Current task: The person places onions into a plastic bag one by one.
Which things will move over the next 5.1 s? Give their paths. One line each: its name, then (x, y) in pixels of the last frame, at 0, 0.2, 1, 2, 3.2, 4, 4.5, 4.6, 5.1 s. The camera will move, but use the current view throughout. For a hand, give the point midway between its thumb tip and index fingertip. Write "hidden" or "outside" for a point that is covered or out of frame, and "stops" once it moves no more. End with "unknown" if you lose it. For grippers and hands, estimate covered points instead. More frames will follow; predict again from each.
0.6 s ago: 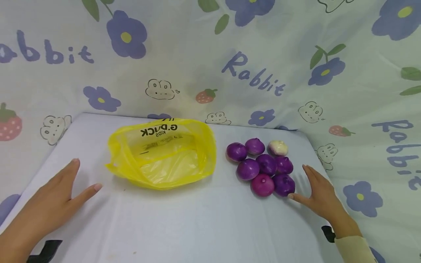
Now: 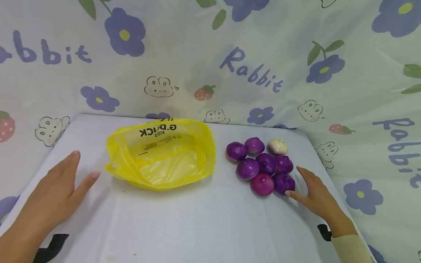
dark purple onion: (284, 183) (284, 183) (284, 183) (285, 183) (283, 176) (262, 160) (234, 154) (230, 153) (206, 152)
left hand: (75, 164) (79, 159) (95, 156) (96, 153) (96, 154) (100, 155) (101, 156) (102, 156) (104, 159)
right hand: (287, 181) (284, 182) (279, 184) (280, 184) (279, 176) (258, 162) (231, 157) (227, 155) (202, 154)

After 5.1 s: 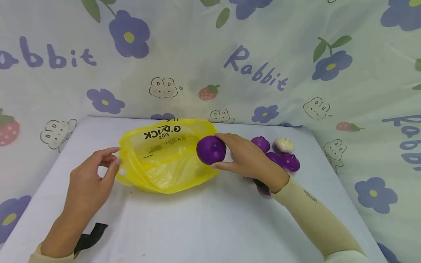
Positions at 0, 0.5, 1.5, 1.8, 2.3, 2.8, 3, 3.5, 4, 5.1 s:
dark purple onion: (211, 150) (194, 151) (158, 160) (155, 156) (149, 153) (143, 150) (140, 151) stops
left hand: (110, 157) (110, 159) (114, 163) (115, 162) (116, 163) (114, 163) (113, 164) (113, 166) (112, 163) (111, 163)
right hand: (207, 152) (190, 153) (153, 161) (151, 158) (146, 156) (139, 154) (137, 153) (136, 151) (134, 153) (143, 154)

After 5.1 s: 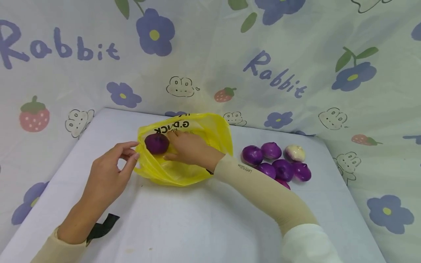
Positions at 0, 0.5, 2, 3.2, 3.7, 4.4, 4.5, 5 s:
glossy purple onion: (266, 171) (266, 171) (266, 171) (266, 171) (257, 170) (258, 176) stops
right hand: (158, 147) (168, 149) (226, 165) (253, 169) (253, 172) stops

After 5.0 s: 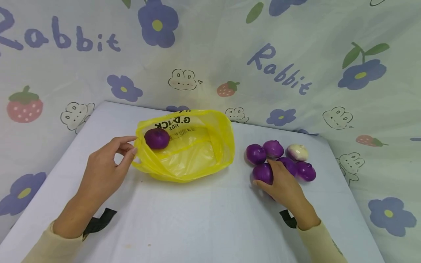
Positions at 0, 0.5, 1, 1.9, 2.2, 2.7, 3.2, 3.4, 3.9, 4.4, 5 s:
glossy purple onion: (263, 174) (263, 173) (262, 171) (253, 167) (251, 165) (247, 165) (239, 163) (237, 163) (229, 161) (220, 159) (214, 148)
right hand: (256, 172) (255, 171) (254, 170) (244, 167) (241, 166) (237, 165) (229, 165) (227, 165) (219, 162) (211, 161) (205, 150)

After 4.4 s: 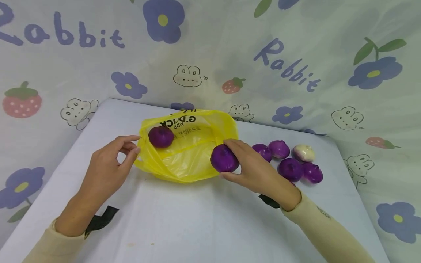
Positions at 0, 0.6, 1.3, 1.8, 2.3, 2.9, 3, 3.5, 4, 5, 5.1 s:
glossy purple onion: (224, 159) (218, 147) (204, 143) (190, 142) (181, 144) (179, 148) (179, 147) (178, 138) (180, 134) (180, 138) (180, 138)
left hand: (130, 145) (130, 146) (131, 145) (129, 146) (125, 147) (125, 154) (125, 154) (126, 149) (129, 148) (130, 155) (130, 155)
right hand: (215, 160) (209, 149) (194, 144) (181, 144) (173, 144) (172, 146) (172, 145) (173, 137) (173, 135) (174, 138) (174, 138)

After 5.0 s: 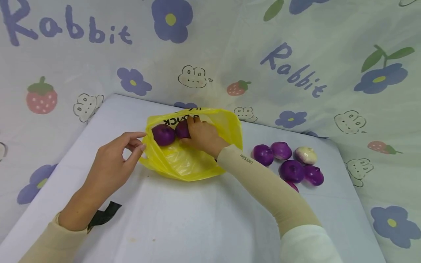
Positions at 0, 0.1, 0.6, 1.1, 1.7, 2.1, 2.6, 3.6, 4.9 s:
right hand: (178, 131) (177, 131) (180, 134) (184, 138) (201, 147) (225, 154) (254, 165) (275, 188) (280, 195)

